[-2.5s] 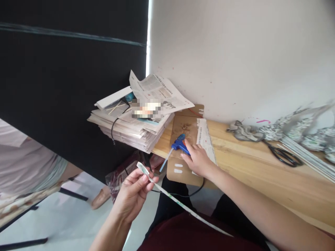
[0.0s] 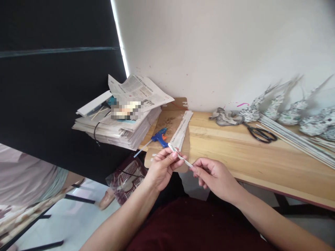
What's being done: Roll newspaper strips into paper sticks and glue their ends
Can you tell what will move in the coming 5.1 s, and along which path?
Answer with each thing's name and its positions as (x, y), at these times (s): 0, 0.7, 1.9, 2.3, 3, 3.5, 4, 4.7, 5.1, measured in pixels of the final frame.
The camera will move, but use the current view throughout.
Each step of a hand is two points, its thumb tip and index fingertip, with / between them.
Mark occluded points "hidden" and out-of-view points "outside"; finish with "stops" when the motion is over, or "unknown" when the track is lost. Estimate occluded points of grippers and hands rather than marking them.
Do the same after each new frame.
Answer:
rolled paper stick: (192, 167) (205, 173) (205, 179) (209, 186) (211, 170) (212, 168) (216, 166) (273, 182) (281, 181)
brown cardboard sheet: (170, 132) (170, 132) (170, 132) (170, 132) (169, 132) (164, 129) stops
left hand: (177, 154)/(175, 153) (194, 161)/(191, 162) (200, 177)/(197, 176) (203, 179)/(197, 178) (180, 169)/(190, 158) (166, 163)/(177, 155) (186, 171)/(189, 156) (214, 166)/(212, 160) (215, 163)/(217, 162)
right hand: (192, 167)/(194, 174) (207, 177)/(203, 173) (207, 183)/(201, 179) (205, 189)/(202, 184) (214, 174)/(213, 176) (214, 170)/(213, 173) (218, 165)/(214, 168) (223, 167)/(217, 169) (227, 167)/(222, 166)

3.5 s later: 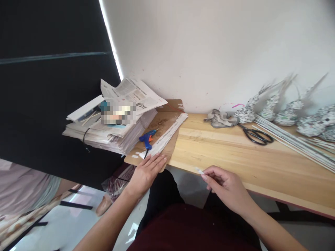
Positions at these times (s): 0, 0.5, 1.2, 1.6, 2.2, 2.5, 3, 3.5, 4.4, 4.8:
rolled paper stick: (203, 174) (207, 172) (265, 190) (274, 189) (273, 190) (265, 194) (191, 155) (174, 149) (179, 175) (167, 174)
left hand: (158, 168)/(168, 160) (176, 177)/(179, 161) (204, 172)/(202, 166) (205, 169)/(207, 168) (210, 170)/(206, 162) (207, 169)/(207, 165) (194, 157)/(190, 148) (177, 152)/(177, 143) (162, 151)/(162, 152) (149, 155)/(150, 156)
right hand: (205, 176)/(204, 179) (208, 170)/(205, 174) (213, 173)/(208, 175) (218, 173)/(213, 171) (222, 173)/(216, 170) (213, 172)/(210, 168) (194, 158)/(193, 157) (179, 150)/(180, 153) (164, 150)/(164, 151) (154, 143)/(155, 144)

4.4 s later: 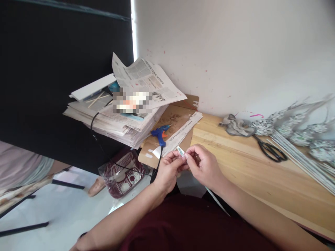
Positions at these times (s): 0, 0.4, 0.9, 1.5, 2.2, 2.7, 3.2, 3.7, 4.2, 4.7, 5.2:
blue hot glue gun: (159, 133) (159, 133) (168, 129) (208, 135) (208, 144) (208, 144) (210, 146) (201, 136) (159, 136) stops
rolled paper stick: (207, 188) (192, 184) (188, 188) (200, 181) (202, 181) (201, 182) (203, 182) (194, 185) (184, 206) (190, 186) (208, 166)
left hand: (186, 157)/(183, 157) (170, 158)/(169, 158) (169, 166)/(168, 167) (175, 152)/(175, 151) (177, 150)/(178, 149) (178, 151)/(179, 149) (180, 151)/(180, 149) (167, 155)/(167, 153) (163, 188)/(162, 183) (165, 160)/(166, 157) (200, 156)/(201, 155)
right hand: (188, 156)/(187, 157) (175, 144)/(175, 145) (168, 136)/(171, 130) (211, 146)/(201, 146) (209, 159)/(208, 164) (209, 161)/(212, 168) (212, 162)/(213, 168) (205, 147)/(200, 145) (165, 145)/(163, 134) (174, 150)/(170, 155) (209, 168)/(202, 151)

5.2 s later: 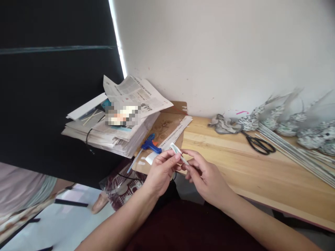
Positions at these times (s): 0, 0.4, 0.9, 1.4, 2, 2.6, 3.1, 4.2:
rolled paper stick: (187, 165) (196, 168) (199, 169) (200, 169) (227, 193) (230, 194) (210, 170) outside
left hand: (179, 156)/(180, 156) (188, 158)/(187, 158) (193, 161)/(191, 163) (192, 162)/(191, 157) (191, 160)/(192, 159) (200, 163)/(197, 164) (203, 164)/(203, 161) (197, 157)/(196, 153)
right hand: (188, 167)/(182, 152) (199, 167)/(190, 156) (200, 172)/(193, 155) (203, 171)/(194, 159) (206, 172)/(196, 164) (208, 172)/(199, 166) (214, 171)/(205, 171) (330, 181)/(316, 173)

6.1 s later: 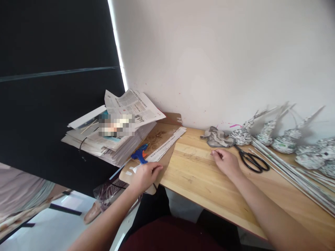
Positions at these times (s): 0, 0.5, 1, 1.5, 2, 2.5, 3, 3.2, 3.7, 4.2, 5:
stack of newspaper strips: (164, 148) (168, 146) (169, 153) (180, 159) (183, 158) (192, 154) stops
single newspaper strip: hidden hidden hidden hidden hidden (180, 157) (198, 153) (200, 152) (202, 154) (202, 153) (208, 158)
left hand: (161, 167)/(163, 167) (164, 154)/(161, 142) (172, 152)/(165, 147) (182, 150)/(174, 149) (178, 152)/(173, 151) (184, 149)/(182, 150) (193, 142)/(195, 141) (196, 141)/(198, 143) (203, 157)/(200, 155) (202, 156)/(199, 154) (211, 167)/(207, 160)
right hand: (213, 152)/(213, 155) (213, 154)/(212, 158) (214, 154)/(213, 159) (214, 154)/(213, 159) (213, 154)/(212, 158) (212, 154)/(212, 158) (205, 163)/(202, 168) (204, 162)/(205, 167) (210, 156)/(207, 164) (212, 159)/(207, 165) (213, 152)/(208, 158)

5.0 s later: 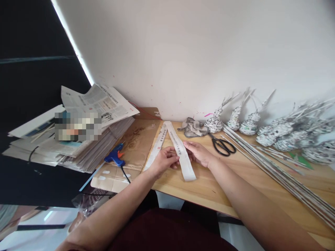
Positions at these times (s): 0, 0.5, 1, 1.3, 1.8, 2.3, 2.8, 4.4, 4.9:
single newspaper strip: (180, 149) (184, 150) (184, 147) (184, 147) (185, 147) (185, 150) (181, 151) (176, 175) (179, 172)
left hand: (182, 158)/(180, 151) (180, 149)/(180, 150) (181, 147)/(181, 146) (182, 149)/(181, 145) (189, 156)/(181, 143) (187, 157)/(182, 145) (181, 152)/(177, 141) (166, 217)/(169, 217) unknown
right hand: (184, 143)/(181, 149) (183, 144)/(181, 149) (183, 144)/(181, 150) (183, 145)/(182, 151) (183, 145)/(180, 148) (183, 145)/(178, 148) (180, 148)/(178, 153) (190, 142)/(188, 137) (191, 140)/(187, 137)

